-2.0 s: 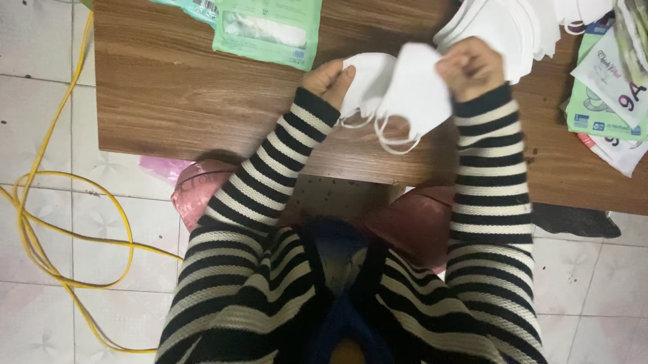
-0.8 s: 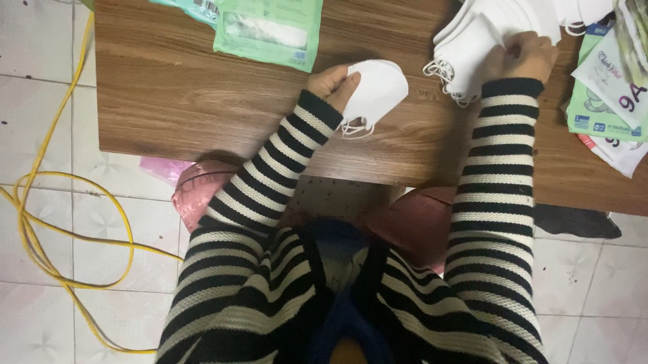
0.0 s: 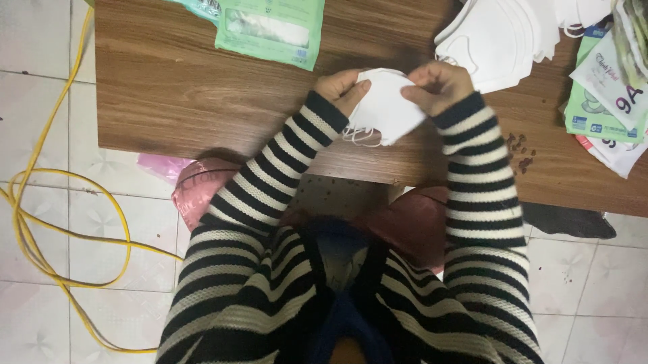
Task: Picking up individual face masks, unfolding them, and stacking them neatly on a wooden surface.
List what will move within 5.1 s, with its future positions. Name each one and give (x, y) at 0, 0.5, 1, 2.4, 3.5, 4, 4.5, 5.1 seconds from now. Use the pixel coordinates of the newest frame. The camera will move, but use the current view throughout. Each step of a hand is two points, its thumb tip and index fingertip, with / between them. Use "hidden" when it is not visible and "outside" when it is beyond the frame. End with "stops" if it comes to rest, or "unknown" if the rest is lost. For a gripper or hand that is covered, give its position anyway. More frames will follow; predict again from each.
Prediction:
white folded face mask: (391, 105) (380, 91) (379, 88) hidden hidden hidden hidden hidden
white folded face mask: hidden hidden hidden (490, 36) (385, 105) (382, 103) (383, 100) hidden
white folded face mask: hidden hidden hidden hidden hidden hidden (492, 38) (432, 72)
left hand: (365, 84)/(370, 79) (360, 79)/(365, 67) (359, 76)/(365, 68) (361, 86)/(367, 81) (366, 83)/(369, 75) (363, 96)/(363, 43) (358, 90)/(368, 85) (360, 84)/(364, 71)
right hand: (409, 91)/(412, 83) (508, 157)/(513, 142) (512, 154)/(522, 144) (481, 52)/(516, 18) (389, 93)/(399, 94) (390, 98)/(398, 87) (489, 56)/(517, 20) (452, 70)/(463, 62)

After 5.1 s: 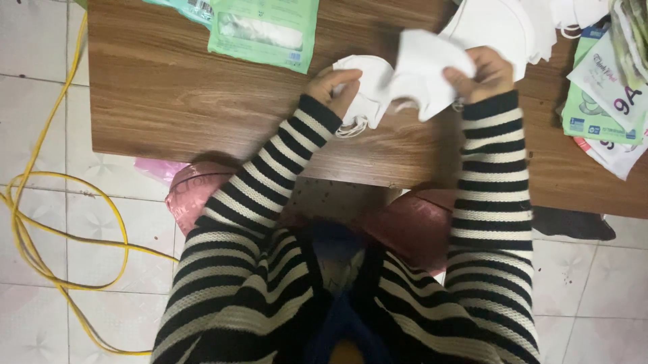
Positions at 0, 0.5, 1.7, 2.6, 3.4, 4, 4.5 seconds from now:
stack of white face masks: (362, 91) (372, 98) (362, 99) (368, 98) (364, 98) (370, 100) (371, 101)
white folded face mask: (427, 73) (378, 98) hidden hidden hidden hidden hidden
white folded face mask: hidden hidden (392, 95) (374, 98) hidden hidden hidden
white folded face mask: hidden hidden hidden (477, 44) (386, 98) (377, 101) (378, 101)
left hand: (355, 85)/(360, 72) (352, 83)/(357, 78) (348, 78)/(353, 87) (349, 81)/(351, 89) (348, 79)/(354, 75) stops
right hand: (447, 71)/(457, 63) (423, 70)/(428, 63) (411, 80)/(417, 77) (470, 60)/(510, 18) (403, 84)/(408, 83) (478, 57)/(493, 40) (483, 63)/(497, 52)

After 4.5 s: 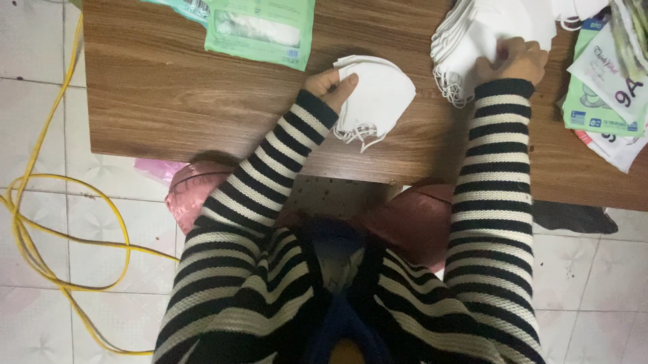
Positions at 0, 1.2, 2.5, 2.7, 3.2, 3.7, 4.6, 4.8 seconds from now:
white folded face mask: (486, 44) (378, 103) (376, 99) (376, 99) hidden hidden hidden hidden
white folded face mask: hidden hidden (484, 44) (481, 48) (403, 98) (382, 101) hidden hidden
white folded face mask: hidden hidden hidden hidden hidden hidden (408, 97) (389, 103)
left hand: (352, 78)/(355, 73) (353, 80)/(358, 79) (345, 90)/(354, 44) (351, 88)/(360, 90) (360, 79)/(358, 69) (355, 83)/(357, 80) (350, 77)/(355, 78) (354, 81)/(362, 76)
right hand: (486, 58)/(501, 46) (434, 56)/(436, 52) (482, 56)/(502, 38) (503, 47)/(505, 39) (418, 77)/(425, 72) (475, 49)/(482, 39) (422, 76)/(427, 73) (403, 82)/(409, 81)

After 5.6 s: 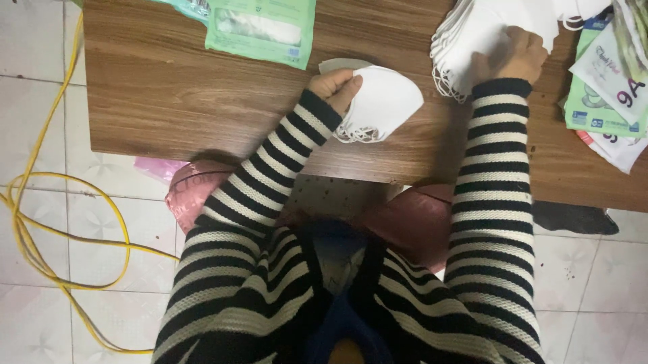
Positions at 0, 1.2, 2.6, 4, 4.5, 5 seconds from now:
white folded face mask: (486, 42) (389, 102) (377, 98) hidden hidden hidden
white folded face mask: hidden hidden (484, 40) (389, 101) (382, 100) (379, 102)
right hand: (482, 54)/(507, 30) (398, 91)/(404, 86) (486, 52)/(494, 45) (400, 88)/(407, 85) (459, 46)/(470, 31) (486, 51)/(504, 35)

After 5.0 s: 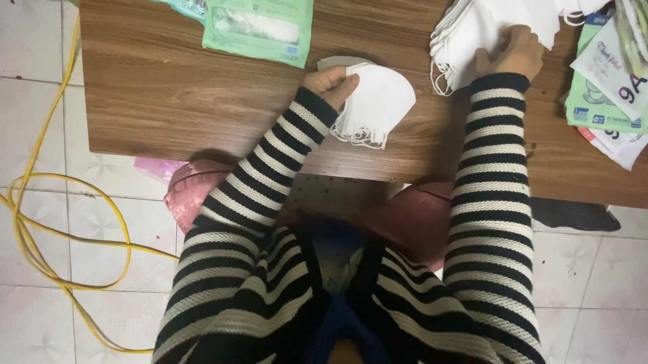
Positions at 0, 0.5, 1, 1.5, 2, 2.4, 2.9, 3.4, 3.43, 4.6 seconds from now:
white folded face mask: (480, 40) (478, 42) (476, 42) (393, 97) (386, 97) (384, 101) (380, 99) hidden hidden hidden
white folded face mask: hidden hidden hidden hidden hidden (483, 39) (457, 46) (386, 99) (384, 99) (381, 100)
left hand: (353, 79)/(361, 81) (354, 79)/(359, 86) (352, 76)/(358, 78) (355, 77)/(361, 69) (355, 76)/(353, 88) (355, 78)/(357, 87) (353, 77)/(358, 79) (357, 78)/(363, 68) (358, 79)/(363, 69) (357, 78)/(363, 75)
right hand: (486, 50)/(505, 34) (502, 46)/(509, 40) (511, 31)/(514, 34) (411, 74)/(415, 68) (431, 53)/(435, 49) (484, 52)/(512, 31) (488, 38)/(497, 39) (400, 83)/(408, 80) (398, 84)/(405, 80) (497, 33)/(501, 33)

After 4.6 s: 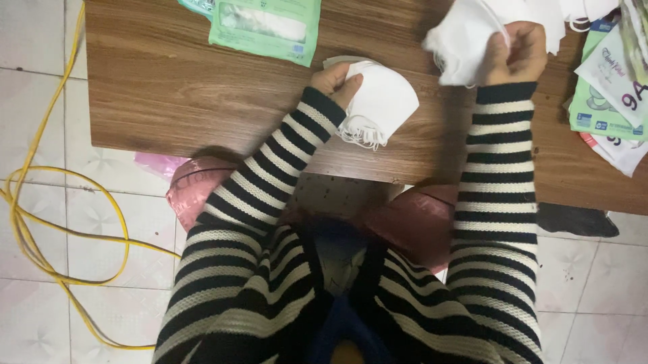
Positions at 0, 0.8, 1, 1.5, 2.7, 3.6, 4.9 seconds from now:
white folded face mask: (464, 42) (387, 95) (384, 95) (382, 98) hidden hidden hidden
white folded face mask: hidden hidden hidden hidden hidden (490, 35) (347, 38)
left hand: (358, 77)/(364, 74) (354, 73)/(358, 66) (354, 73)/(359, 68) (353, 85)/(359, 57) (354, 77)/(355, 84) (349, 72)/(353, 69) (311, 30)/(317, 12)
right hand: (498, 33)/(503, 33) (405, 77)/(411, 74) (401, 79)/(407, 76) (491, 41)/(494, 25) (397, 85)/(401, 84) (520, 31)/(523, 32) (372, 106)/(394, 55)

